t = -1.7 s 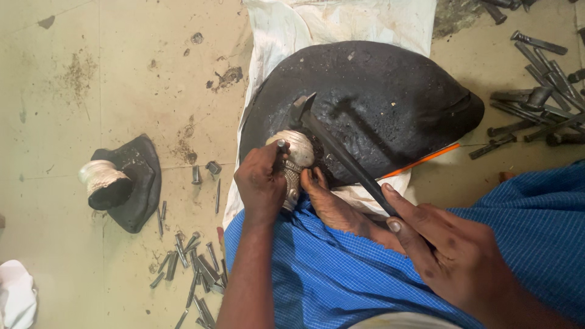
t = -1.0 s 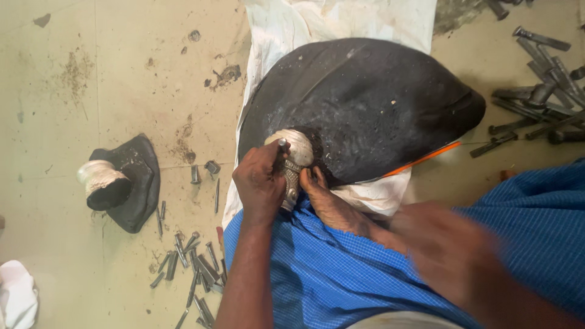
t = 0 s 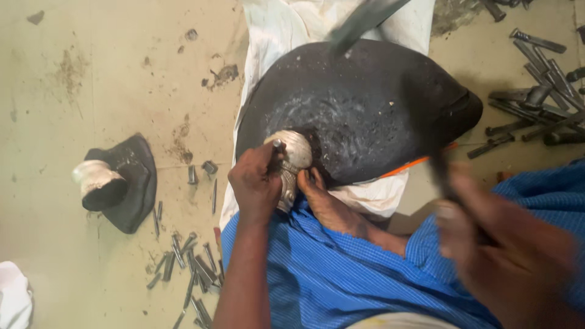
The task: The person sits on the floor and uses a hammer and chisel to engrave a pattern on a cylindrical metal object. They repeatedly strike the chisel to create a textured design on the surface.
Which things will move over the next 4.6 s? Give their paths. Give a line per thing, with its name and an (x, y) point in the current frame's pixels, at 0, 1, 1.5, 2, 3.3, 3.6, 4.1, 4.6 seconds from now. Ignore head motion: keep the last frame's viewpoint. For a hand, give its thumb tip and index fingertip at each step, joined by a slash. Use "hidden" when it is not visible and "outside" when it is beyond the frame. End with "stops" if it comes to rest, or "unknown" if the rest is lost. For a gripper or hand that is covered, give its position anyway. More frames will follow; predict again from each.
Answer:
dark long-handled hammer: (422, 123) (448, 164) (396, 165) (305, 144) (388, 112) (423, 108) (402, 126) (433, 102)
small steel chisel: (277, 150) (289, 115) (278, 108) (261, 136) (267, 152) (267, 143) hidden hidden
left hand: (274, 155)/(278, 144) (289, 118)/(283, 121) (279, 117)/(276, 118) (262, 140)/(264, 141) (275, 156)/(265, 143) (275, 143)/(270, 133) (260, 141)/(258, 131) (262, 157)/(260, 152)
right hand: (444, 228)/(450, 198) (461, 236)/(467, 209) (409, 232)/(413, 224) (297, 190)/(309, 187) (416, 176)/(422, 145) (474, 181)/(481, 138) (459, 193)/(459, 147) (490, 165)/(490, 123)

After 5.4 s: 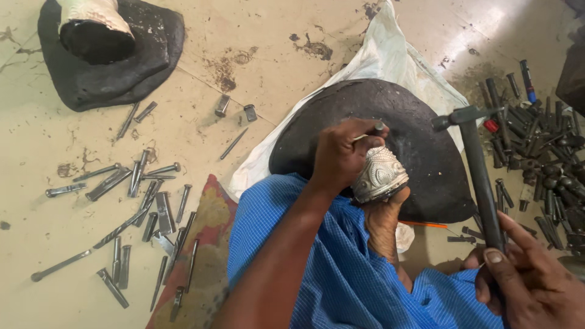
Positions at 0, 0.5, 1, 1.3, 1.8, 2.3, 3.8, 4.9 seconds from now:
dark long-handled hammer: (481, 178) (456, 182) (461, 175) (453, 168) (429, 177) (454, 172) (470, 172) (408, 226)
small steel chisel: (376, 130) (379, 132) (381, 133) (382, 136) (379, 138) (381, 136) (390, 130) (275, 134)
engraved silver vessel: (378, 173) (378, 173) (378, 173) (378, 173) (378, 173) (378, 173) (378, 173) (354, 163)
left hand: (379, 136)/(381, 127) (376, 136)/(382, 125) (382, 135)/(384, 126) (383, 136)/(384, 127) (372, 141)/(382, 129) (372, 140)/(381, 129) (385, 137)/(382, 127) (329, 112)/(329, 111)
right hand: (499, 252)/(509, 217) (493, 254)/(500, 219) (493, 249)/(500, 215) (485, 244)/(489, 209) (477, 237)/(477, 211) (496, 243)/(502, 215) (479, 231)/(481, 205) (434, 262)/(448, 248)

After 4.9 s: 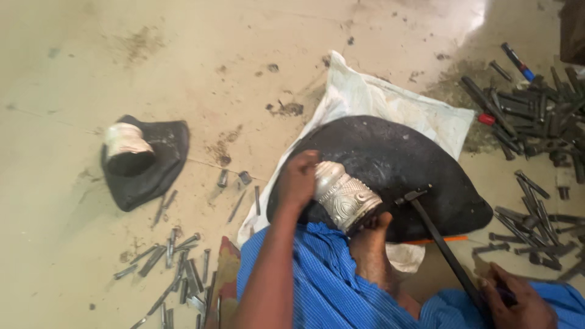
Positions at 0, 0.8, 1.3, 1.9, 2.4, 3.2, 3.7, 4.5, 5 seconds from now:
dark long-handled hammer: (441, 242) (419, 243) (411, 243) (406, 243) (408, 243) (412, 238) (414, 235) stops
engraved silver vessel: (346, 196) (365, 210) (362, 201) (358, 199) (359, 204) (335, 227) (336, 228) (327, 209) (323, 198)
left hand: (310, 159)/(314, 157) (365, 168)/(367, 162) (371, 136)/(372, 159) (367, 137)/(369, 156) (359, 149)/(364, 158) (313, 245)/(307, 207) (319, 252)/(311, 205) (303, 214)/(291, 194) (292, 193)/(303, 206)
right hand: (483, 278)/(495, 259) (442, 267)/(447, 252) (435, 264)/(439, 248) (430, 262)/(433, 249) (428, 262)/(430, 251) (436, 264)/(437, 253) (441, 263)/(442, 254) stops

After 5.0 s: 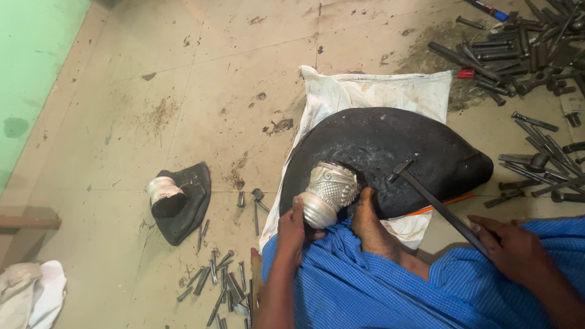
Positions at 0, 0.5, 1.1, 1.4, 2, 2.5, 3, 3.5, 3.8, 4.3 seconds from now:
dark long-handled hammer: (437, 203) (440, 203) (443, 203) (442, 203) (418, 201) (420, 207) (422, 209) (424, 208) (428, 204) (556, 158)
engraved silver vessel: (327, 194) (331, 192) (337, 193) (337, 194) (322, 186) (345, 156) stops
left hand: (296, 197)/(314, 206) (297, 193)/(320, 207) (304, 196)/(329, 215) (304, 199)/(326, 216) (336, 208)/(292, 187) (356, 168)/(326, 130) (354, 181)/(323, 134) (342, 206)/(330, 189) (378, 239)/(366, 214) (374, 231)/(369, 210)
right hand: (476, 231)/(475, 220) (479, 229)/(479, 219) (485, 227)/(482, 219) (483, 227)/(479, 218) (456, 225)/(449, 214) (456, 232)/(452, 219) (458, 232)/(454, 219) (460, 230)/(457, 218) (457, 233)/(457, 216) (553, 195)/(571, 178)

